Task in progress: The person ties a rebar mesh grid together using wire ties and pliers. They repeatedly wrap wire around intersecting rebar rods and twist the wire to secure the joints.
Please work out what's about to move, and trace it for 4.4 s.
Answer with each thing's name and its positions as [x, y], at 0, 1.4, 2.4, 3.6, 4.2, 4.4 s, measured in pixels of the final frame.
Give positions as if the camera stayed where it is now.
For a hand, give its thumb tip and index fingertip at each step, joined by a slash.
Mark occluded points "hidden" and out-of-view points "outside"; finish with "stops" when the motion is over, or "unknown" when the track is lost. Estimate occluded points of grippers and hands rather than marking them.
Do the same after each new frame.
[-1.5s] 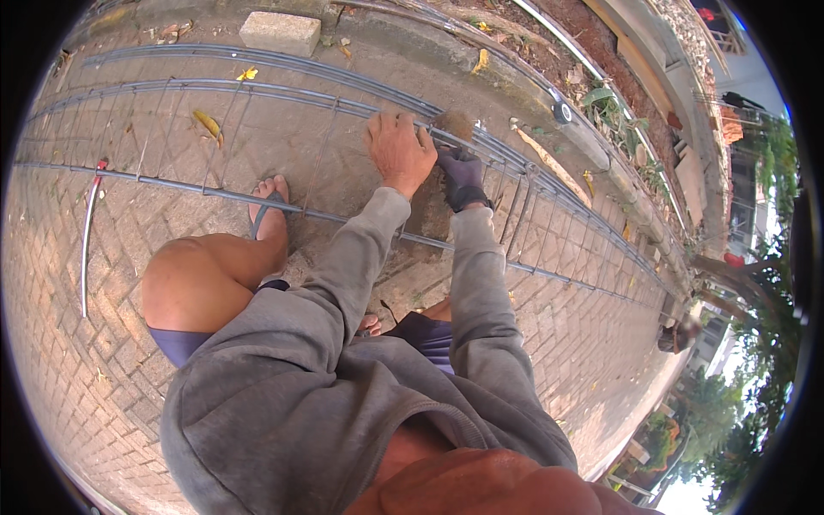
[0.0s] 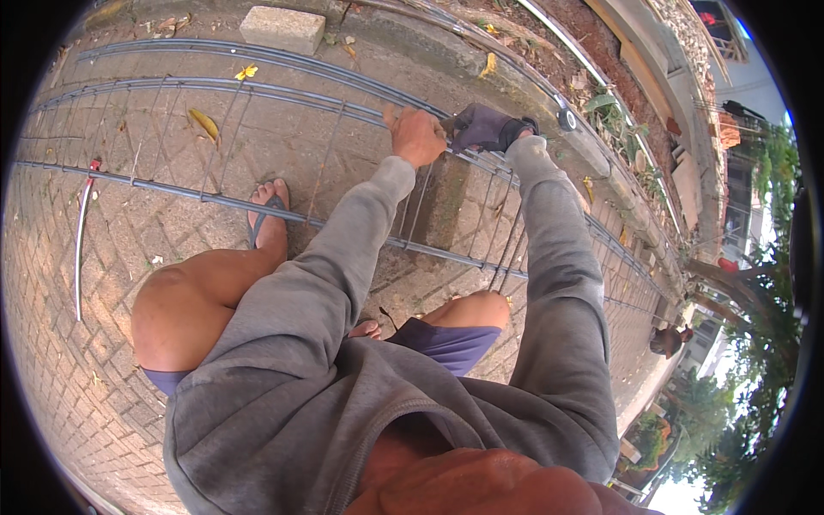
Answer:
long steel tying pliers: [510, 242] [484, 118] [459, 110] [474, 131] [470, 114] [467, 113]
right hand: [456, 145]/[455, 138] [568, 136]/[532, 99] [548, 107]/[518, 95] [548, 152]/[546, 146] [556, 122]/[529, 101] [549, 120]/[517, 97]

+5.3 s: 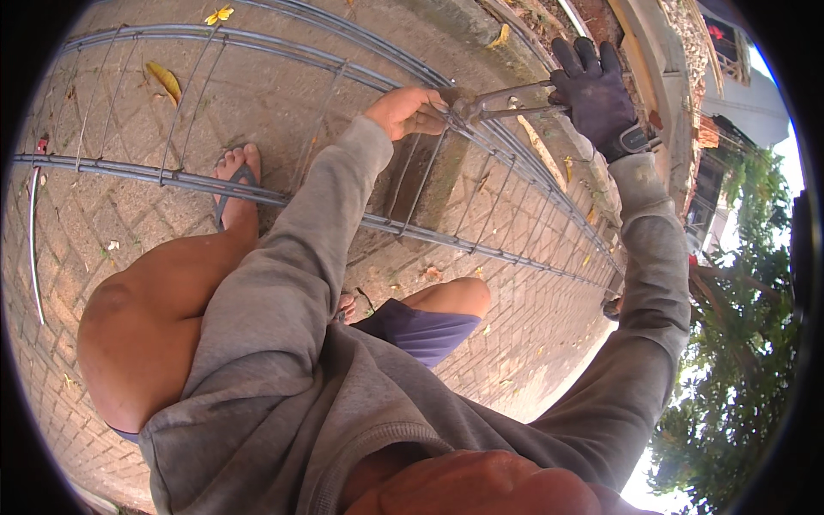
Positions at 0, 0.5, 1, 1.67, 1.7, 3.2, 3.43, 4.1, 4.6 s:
long steel tying pliers: [505, 103] [504, 114] [500, 113] [510, 118] [510, 114] [511, 114] [515, 113] [547, 102] [520, 114]
left hand: [440, 98]/[444, 107] [435, 122]/[430, 132] [542, 141]/[544, 89] [544, 130]/[545, 105] [545, 128]/[546, 104] [557, 124]/[547, 109] [556, 135]/[550, 108] [493, 145]/[474, 125] [507, 141]/[478, 110]
right hand: [561, 93]/[561, 77] [565, 112]/[568, 104] [569, 140]/[572, 117] [599, 111]/[572, 66] [600, 112]/[571, 66] [588, 131]/[601, 128] [590, 133]/[590, 126] [606, 155]/[598, 123] [594, 147]/[589, 100]

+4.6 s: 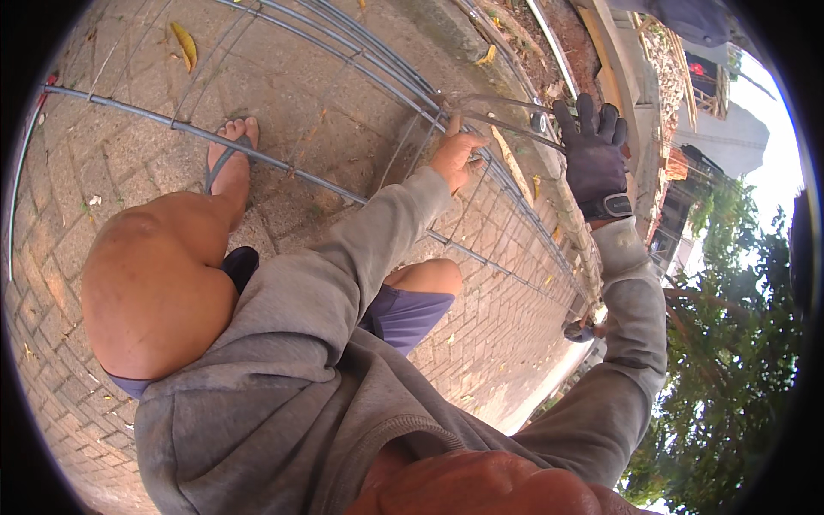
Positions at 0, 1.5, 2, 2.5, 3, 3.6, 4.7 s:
long steel tying pliers: [502, 115] [502, 129] [496, 122] [497, 118] [494, 120] [486, 135] [502, 136]
left hand: [487, 141]/[462, 115] [521, 142]/[552, 113] [510, 139]/[549, 121] [513, 120]/[537, 86] [516, 129]/[529, 120] [533, 165]/[544, 149] [523, 160]/[530, 142]
right hand: [564, 145]/[562, 105] [567, 132]/[571, 118] [566, 106]/[563, 97] [565, 119]/[566, 111] [566, 147]/[573, 130] [544, 183]/[559, 190] [553, 181]/[557, 185]

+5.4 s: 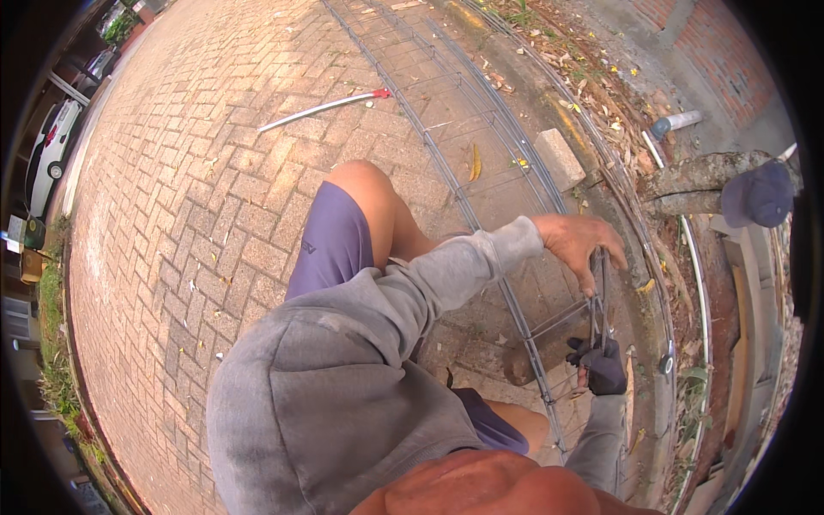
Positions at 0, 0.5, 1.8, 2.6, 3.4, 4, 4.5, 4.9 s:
long steel tying pliers: [599, 306] [543, 272] [402, 190] stops
short piece of tie wire: hidden hidden [387, 215] [374, 140] [407, 193] [413, 138] [427, 203] [426, 196]
left hand: [584, 294]/[625, 264] [569, 221]/[593, 218] [370, 183]/[369, 198] [358, 124]/[366, 132] [431, 142]/[436, 140] [440, 156]/[438, 151] [443, 157]/[439, 158] [432, 145]/[437, 143]
right hand: [585, 356]/[583, 348] [521, 328]/[519, 301] [386, 215]/[396, 219] [371, 149]/[372, 156] [404, 197]/[403, 203] [394, 146]/[398, 154] [425, 204]/[419, 217] [426, 198]/[424, 203]

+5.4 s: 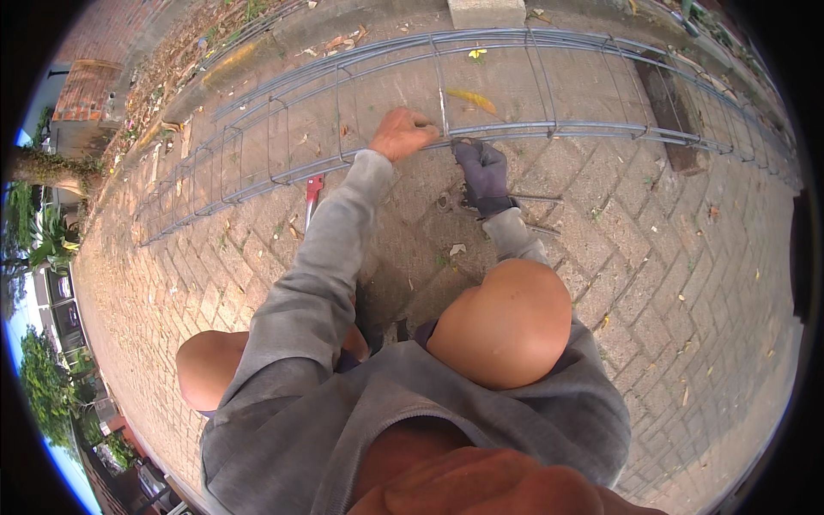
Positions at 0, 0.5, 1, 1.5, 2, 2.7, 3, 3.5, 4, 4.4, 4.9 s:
short piece of tie wire: [448, 142] [446, 146] [476, 145] [480, 137] [475, 132] [458, 136] stops
left hand: [436, 132]/[429, 126] [441, 136]/[443, 133] [467, 128]/[464, 109] [475, 118]/[456, 105] [471, 123]/[460, 123] [467, 120]/[460, 126] [469, 127]/[462, 129] [472, 127]/[465, 132] [470, 129]/[463, 133] [468, 128]/[460, 132] [462, 134]/[459, 123]
right hand: [462, 146]/[457, 151] [460, 151]/[454, 154] [467, 151]/[467, 161] [469, 148]/[467, 148] [479, 144]/[478, 143] [450, 147]/[471, 153] [466, 171]/[477, 166] [464, 139]/[473, 141] [571, 165]/[563, 165] [512, 243]/[512, 217] [509, 243]/[519, 192]

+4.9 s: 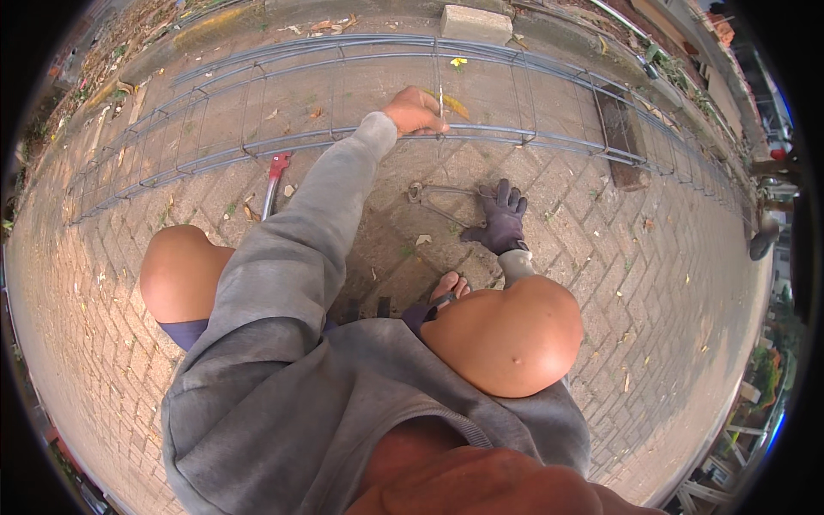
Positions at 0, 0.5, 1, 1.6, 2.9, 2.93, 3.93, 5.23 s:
long steel tying pliers: [453, 202] [468, 223] [493, 95] [455, 83] [510, 120] [517, 123] [460, 165] [469, 142]
short piece of tie wire: [440, 133] [446, 136] [448, 137] [446, 138] [444, 134] [444, 136] [454, 132] [456, 136]
left hand: [445, 130]/[441, 120] [451, 132]/[440, 124] [452, 133]/[440, 127] [450, 139]/[439, 127] [453, 126]/[441, 129] [454, 123]/[442, 128] [455, 118]/[445, 123] [548, 165]/[548, 166]
right hand: [468, 238]/[481, 192] [487, 257]/[495, 246] [515, 126]/[513, 122] [453, 77]/[456, 76] [522, 155]/[522, 141] [529, 169]/[528, 150] [514, 209]/[519, 188] [585, 179]/[595, 170]

